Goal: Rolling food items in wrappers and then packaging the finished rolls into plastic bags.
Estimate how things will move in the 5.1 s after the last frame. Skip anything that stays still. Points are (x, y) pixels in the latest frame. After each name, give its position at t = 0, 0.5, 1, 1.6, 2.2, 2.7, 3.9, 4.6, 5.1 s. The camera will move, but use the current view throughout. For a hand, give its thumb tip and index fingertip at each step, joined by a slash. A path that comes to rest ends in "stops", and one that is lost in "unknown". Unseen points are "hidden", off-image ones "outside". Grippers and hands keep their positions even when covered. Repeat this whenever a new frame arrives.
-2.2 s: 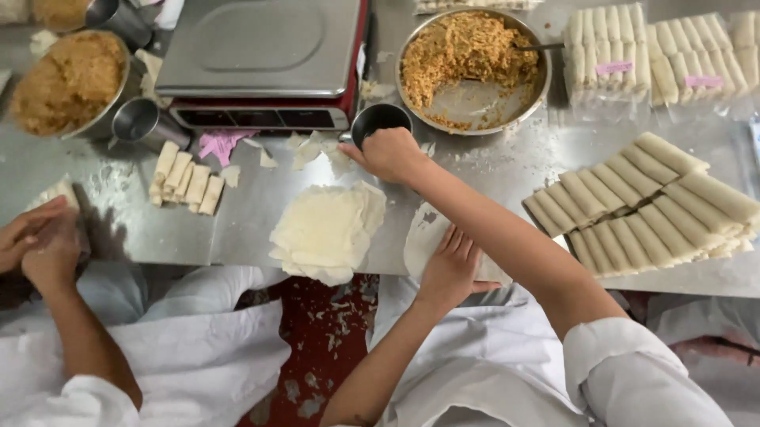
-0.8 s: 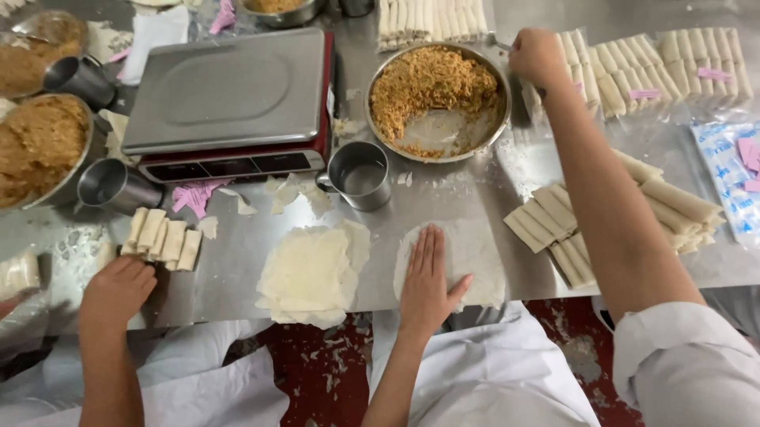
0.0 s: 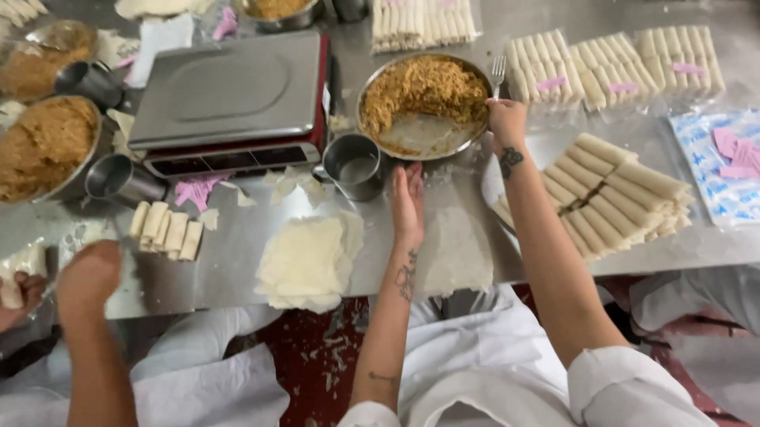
metal fork: (496, 85) (504, 107) (460, 143) (451, 146) (452, 148) (465, 257) (473, 149) stops
thin spring roll wrapper: (449, 251) (449, 251) (449, 251) (449, 251) (449, 251) (449, 251) (431, 227) (429, 225) (428, 220)
left hand: (400, 168)/(403, 164) (392, 159)/(395, 150) (400, 198)/(402, 184) (427, 244)/(415, 222) (440, 254)/(435, 231) (406, 291)/(409, 250) (443, 251)/(440, 233) (415, 256)/(420, 250) (411, 250)/(383, 231)
right hand: (488, 101)/(484, 103) (485, 122)/(486, 128) (460, 171)/(455, 171) (465, 152)/(443, 149) (468, 150)/(448, 147) (498, 265)/(480, 261) (471, 209)/(461, 199) (464, 251)/(456, 245) (464, 246)/(474, 230)

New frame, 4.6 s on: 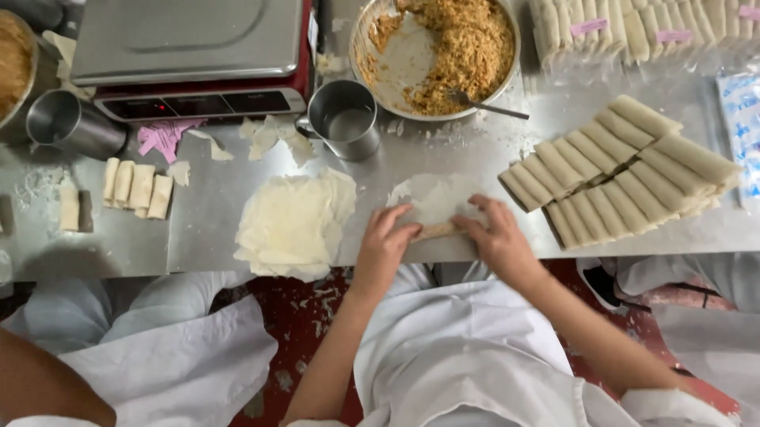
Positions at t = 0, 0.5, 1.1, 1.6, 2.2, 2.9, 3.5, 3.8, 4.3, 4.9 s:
thin spring roll wrapper: (439, 216) (438, 216) (437, 212) (437, 214) (436, 196) (431, 178) (447, 225) (454, 261) (602, 143) (607, 142)
thin spring roll wrapper: hidden hidden hidden hidden hidden hidden (299, 224) (299, 224) (294, 229) (338, 246)
left hand: (413, 231)/(419, 225) (409, 225)/(379, 202) (455, 246)/(445, 228) (431, 235)/(434, 219) (424, 201)/(428, 192) (429, 186)/(431, 175) (439, 233)/(442, 215) (445, 260)/(444, 248) (317, 254)/(314, 249) (326, 248)/(327, 243)
right hand: (468, 227)/(459, 219) (468, 221)/(481, 204) (452, 233)/(457, 230) (451, 229)/(453, 218) (445, 198)/(445, 192) (437, 185)/(433, 172) (446, 237)/(440, 209) (460, 272)/(450, 213) (569, 156)/(611, 121) (381, 307)/(384, 232)

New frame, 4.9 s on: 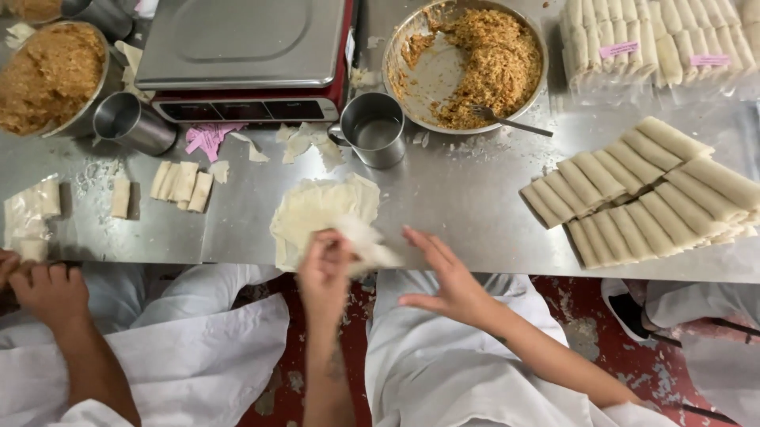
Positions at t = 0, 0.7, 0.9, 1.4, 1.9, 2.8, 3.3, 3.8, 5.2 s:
metal fork: (512, 122) (512, 122) (512, 122) (512, 122) (512, 122) (506, 89) (490, 108) (497, 177) (493, 212)
thin spring roll wrapper: (360, 243) (467, 246) (464, 223) (459, 228) stops
left hand: (348, 244)/(349, 240) (433, 230)/(424, 228) (441, 200)/(431, 176) (507, 277)/(478, 217) (470, 263)/(433, 210) (491, 240)/(470, 193) (493, 241)/(469, 196) (466, 250)/(439, 196) (438, 274)/(437, 225)
right hand: (396, 306)/(404, 234) (503, 226)/(503, 227) (492, 196)/(492, 175) (360, 147)/(359, 131) (430, 151)/(419, 137) (533, 93)/(520, 97) (498, 109)/(491, 110) (512, 194)/(510, 187) (506, 219)/(508, 224)

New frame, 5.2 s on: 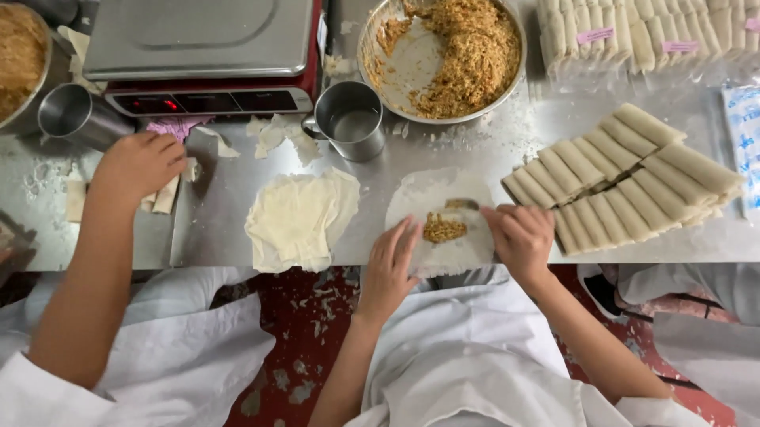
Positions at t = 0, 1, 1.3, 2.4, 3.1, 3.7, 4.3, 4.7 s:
metal fork: (475, 206) (479, 103) stops
thin spring roll wrapper: (442, 222) (439, 216) (438, 213) (438, 201) (436, 205) (434, 191) (431, 175) (430, 175)
left hand: (421, 270)/(419, 221) (440, 251)/(437, 215) (423, 236)/(420, 209) (432, 228)/(426, 214) (429, 229)/(431, 209) (425, 200)/(429, 190) (419, 173)/(421, 169) (423, 184)/(424, 174)
right hand: (488, 212)/(489, 218) (444, 243)/(433, 207) (467, 228)/(455, 218) (455, 222)/(469, 204) (451, 222)/(446, 210) (446, 194)/(444, 186) (440, 169)/(438, 165) (432, 185)/(431, 172)

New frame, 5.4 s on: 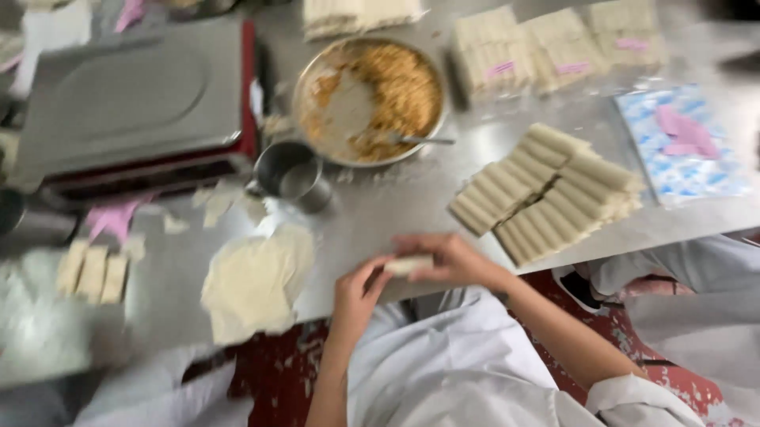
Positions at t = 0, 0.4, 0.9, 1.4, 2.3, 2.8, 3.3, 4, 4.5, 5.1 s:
thin spring roll wrapper: (408, 264) (545, 165) (589, 167) (589, 167) (589, 167) (589, 167) (587, 165) (468, 247) (442, 246) hidden
clear plastic bag: hidden hidden (673, 145) (681, 149) (421, 286) (428, 281) (401, 264) (379, 254) stops
left hand: (395, 271)/(394, 257) (401, 261)/(394, 233) (406, 260)/(398, 236) (405, 260)/(391, 231) (398, 293)/(399, 282) (410, 277)/(410, 290) (393, 226)/(365, 198) (478, 237)/(492, 223) (455, 229)/(468, 224) (447, 235)/(459, 215)
right hand: (407, 280)/(397, 252) (514, 177)/(527, 130) (697, 173)/(701, 171) (714, 189)/(735, 183) (503, 276)/(508, 295) (498, 279)/(499, 293) (575, 192)/(599, 171) (587, 169)/(602, 162) (525, 205)/(522, 196) (471, 252)/(466, 206)

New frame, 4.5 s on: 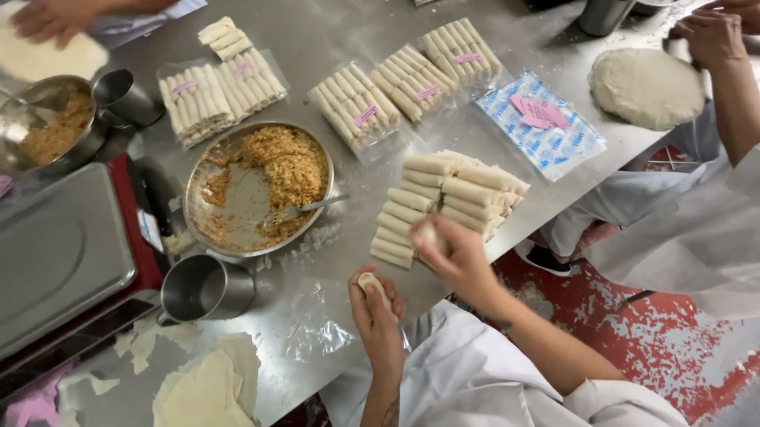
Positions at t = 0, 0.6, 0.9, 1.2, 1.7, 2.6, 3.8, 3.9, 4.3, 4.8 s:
bunch of spring rolls: hidden (358, 288) (370, 291) (376, 284) (382, 289) (378, 286) (379, 294) (383, 297) (359, 303) (355, 296)
left hand: (368, 281)/(380, 270) (359, 292)/(369, 265) (367, 284)/(365, 272) (378, 276)/(366, 264) (386, 279)/(379, 272) (403, 273)/(386, 263) (400, 287)/(375, 272) (389, 295)/(371, 281) (363, 304)/(345, 286) (366, 291)/(342, 282)
right hand: (416, 237)/(414, 228) (381, 302)/(364, 259) (462, 186)/(465, 176) (389, 274)/(386, 243) (420, 249)/(414, 224) (403, 295)/(378, 242) (400, 292)/(370, 250) (425, 256)/(396, 239) (473, 171)/(478, 165) (375, 283)/(352, 244)

